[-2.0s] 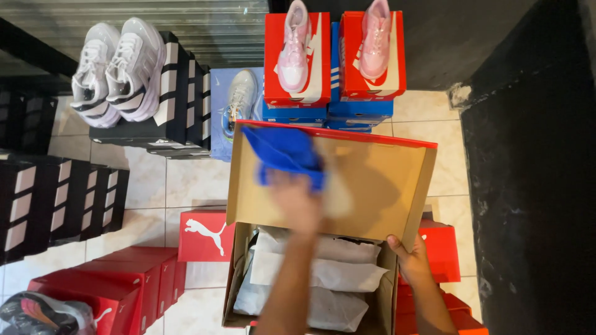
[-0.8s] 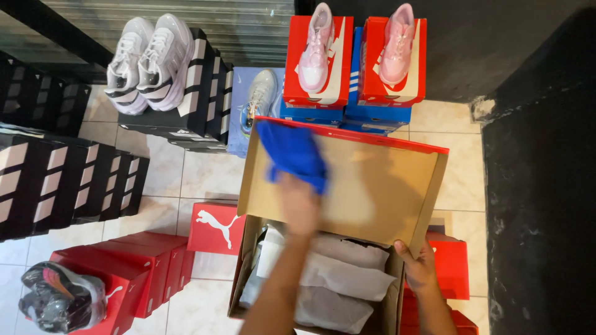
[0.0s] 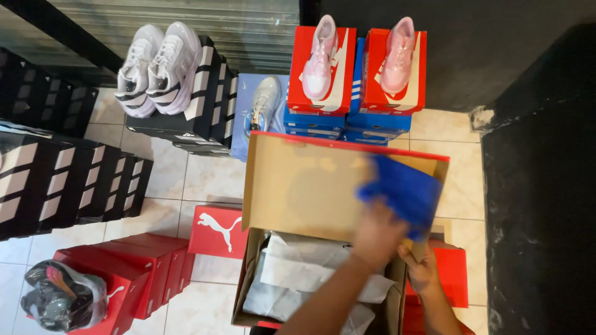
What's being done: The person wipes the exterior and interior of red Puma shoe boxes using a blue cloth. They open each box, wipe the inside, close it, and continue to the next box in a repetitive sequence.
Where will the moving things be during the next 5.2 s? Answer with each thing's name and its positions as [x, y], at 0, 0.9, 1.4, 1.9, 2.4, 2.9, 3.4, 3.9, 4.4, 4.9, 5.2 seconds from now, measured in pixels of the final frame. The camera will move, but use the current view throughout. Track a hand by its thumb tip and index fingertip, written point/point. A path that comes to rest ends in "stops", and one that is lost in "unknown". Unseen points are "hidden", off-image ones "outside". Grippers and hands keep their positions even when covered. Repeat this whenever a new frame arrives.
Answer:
blue cloth: [405, 193] [375, 308] [217, 314] [228, 302] [250, 315] [445, 322] [453, 314] [440, 311] [440, 314] outside outside
red Puma shoe box with white logo: [333, 237] [357, 231] [370, 284] [347, 276] [349, 277] [513, 277] [499, 267] [484, 267] [480, 272] [465, 260] [465, 260]
left hand: [394, 225]/[392, 217] outside/[348, 314] [193, 306]/[199, 310] [226, 293]/[229, 278] [277, 282]/[277, 275] [462, 292]/[436, 274] [457, 274]/[439, 276] [439, 278]/[420, 278] [440, 284]/[411, 276] [387, 323]/[390, 307] outside/[241, 321]
right hand: [402, 250]/[403, 244] [432, 257]/[426, 242] [457, 281]/[457, 272] [416, 282]/[422, 274] [426, 273]/[421, 268] outside/[581, 277] [564, 262]/[555, 263] [533, 263]/[541, 260] [536, 267]/[560, 264] outside outside/[286, 326]

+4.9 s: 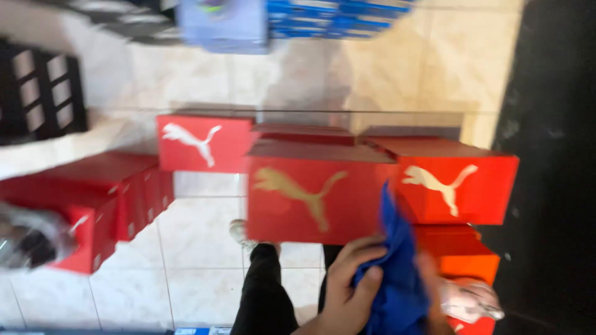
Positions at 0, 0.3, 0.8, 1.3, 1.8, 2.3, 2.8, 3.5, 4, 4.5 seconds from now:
blue cloth: [396, 274] [232, 268] [214, 172] [261, 149] [246, 141] [217, 142] [221, 319] [366, 260] [367, 213] [296, 148]
red Puma shoe box with white logo: [204, 143] [204, 143] [204, 143] [224, 135] [216, 127] [141, 118] [77, 289] [264, 219] [289, 183] [265, 174]
left hand: [379, 271]/[385, 252] [185, 286]/[205, 257] [173, 188]/[171, 183] [198, 133]/[188, 131] [186, 124]/[186, 131] [58, 116]/[71, 125] outside [176, 208]/[162, 184] [220, 174]/[206, 156] [182, 140]/[181, 124]
right hand: [435, 283]/[429, 261] [251, 293]/[260, 252] [207, 163]/[214, 164] [262, 144]/[268, 144] [246, 133]/[250, 136] [218, 129]/[226, 126] [231, 309]/[224, 296] [373, 250]/[371, 229] [371, 195]/[372, 190] [265, 176]/[283, 140]

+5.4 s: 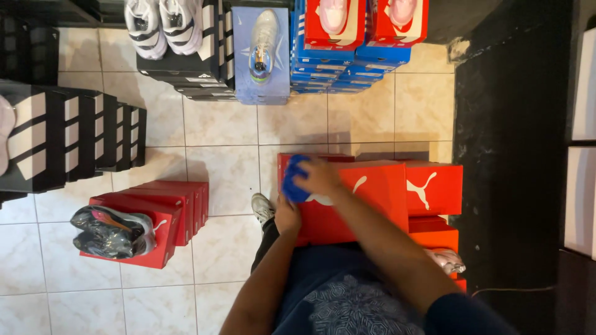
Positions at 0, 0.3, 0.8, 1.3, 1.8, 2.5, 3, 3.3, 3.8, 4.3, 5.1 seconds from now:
blue cloth: [297, 179] [365, 165] [349, 167] [292, 170] [312, 168] [307, 182] [344, 161] [369, 191] [380, 185] [390, 170] [391, 212]
red Puma shoe box with white logo: [346, 202] [342, 204] [342, 205] [345, 202] [343, 204] [344, 196] [341, 190] [338, 193] [339, 192] [344, 200] [335, 195]
left hand: [290, 195]/[282, 184] [287, 192]/[281, 182] [285, 192]/[279, 182] [286, 191]/[278, 182] [283, 190]/[278, 180] [288, 180]/[284, 173] [286, 179]/[278, 167] [286, 181]/[278, 172] [288, 181]/[283, 175] [293, 184]/[285, 178] [282, 185]/[275, 181]
right hand: [298, 176]/[302, 164] [364, 162]/[364, 164] [344, 166]/[341, 173] [300, 168]/[291, 166] [318, 178]/[314, 163] [313, 203]/[308, 180] [334, 183]/[339, 158] [365, 212]/[363, 186] [377, 215]/[374, 191] [387, 178]/[399, 155] [394, 198]/[395, 196]

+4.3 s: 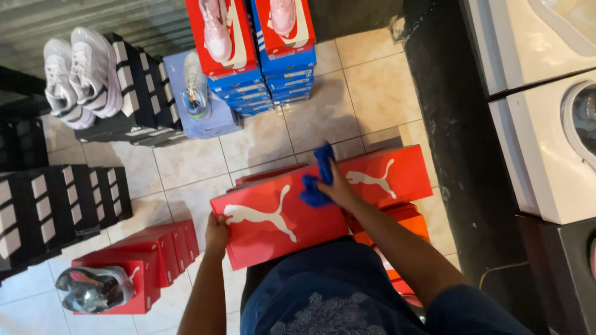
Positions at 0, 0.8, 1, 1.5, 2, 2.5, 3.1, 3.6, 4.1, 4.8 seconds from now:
blue cloth: [319, 177] [330, 218] [335, 206] [341, 196] [306, 218] [287, 230] [284, 249] [200, 236] [226, 213] [281, 177]
red Puma shoe box with white logo: [281, 216] [276, 212] [288, 201] [317, 189] [321, 191] [313, 187] [291, 211] [262, 210] [273, 211] [261, 217]
left hand: [221, 213]/[217, 208] [218, 215]/[215, 212] [236, 211]/[237, 209] [266, 202]/[267, 202] [270, 203]/[270, 205] [263, 204]/[263, 203] [248, 240]/[239, 221] [215, 241]/[207, 238] [224, 219]/[234, 222] [289, 170]/[286, 171]
right hand: [316, 186]/[326, 160] [326, 204]/[336, 200] [340, 204]/[350, 200] [348, 185]/[364, 191] [314, 206]/[334, 207] [297, 214]/[314, 216] [292, 237]/[296, 228] [278, 216]/[298, 174] [289, 217]/[307, 176] [281, 225]/[302, 186]

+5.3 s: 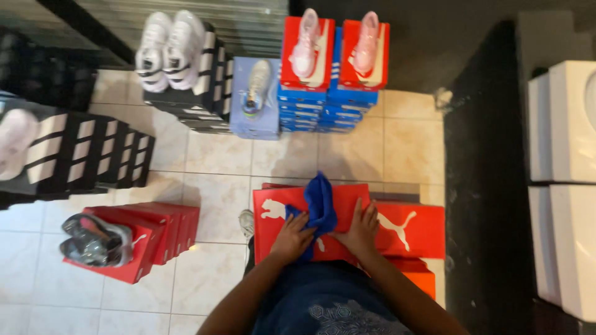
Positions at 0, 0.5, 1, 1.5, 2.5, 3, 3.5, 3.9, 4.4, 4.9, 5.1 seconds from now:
blue cloth: [317, 209] [327, 211] [396, 223] [363, 153] [322, 135] [320, 140] [310, 140] [298, 126] [326, 123] [401, 271] [427, 266]
red Puma shoe box with white logo: [312, 221] [319, 214] [324, 214] [313, 173] [313, 165] [316, 166] [318, 166] [318, 170] [317, 170] [319, 178] [310, 197]
left hand: [312, 235]/[315, 227] [279, 228]/[268, 214] [276, 225]/[268, 218] [241, 127]/[244, 122] [252, 110]/[254, 103] [254, 109]/[256, 105] [255, 108]/[258, 105] [255, 112]/[257, 108] [256, 111]/[258, 107] [228, 141]/[249, 144] [223, 164]/[243, 174]
right hand: [328, 234]/[357, 199] [330, 244]/[331, 231] [404, 214]/[394, 220] [362, 162]/[374, 142] [313, 160]/[324, 130] [309, 164]/[317, 136] [300, 163]/[310, 137] [282, 152]/[289, 128] [305, 140]/[313, 127] [397, 249]/[392, 248] [434, 243]/[423, 244]

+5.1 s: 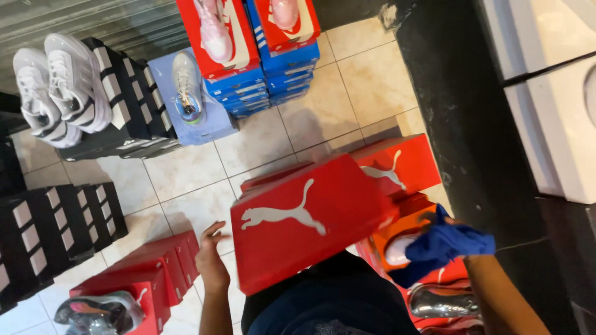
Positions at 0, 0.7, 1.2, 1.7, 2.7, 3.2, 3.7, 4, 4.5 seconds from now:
blue cloth: [441, 247] [376, 220] [511, 209] [503, 189] [503, 182] [359, 229] [331, 227] [331, 227] [335, 223]
red Puma shoe box with white logo: [307, 221] [308, 225] [444, 193] [444, 182] [451, 185] [444, 190] stops
left hand: [204, 243]/[230, 240] [270, 251]/[269, 242] [412, 201]/[396, 187] [418, 192]/[401, 184] [423, 224]/[409, 202] [291, 245]/[273, 239] [281, 268]/[280, 260] [276, 267]/[276, 259] [283, 237]/[276, 230]
right hand: [442, 222]/[431, 224] [365, 203]/[367, 204] [508, 192]/[503, 191] [495, 177]/[493, 173] [502, 172]/[511, 177] [358, 218]/[359, 209] [321, 239]/[321, 226] stops

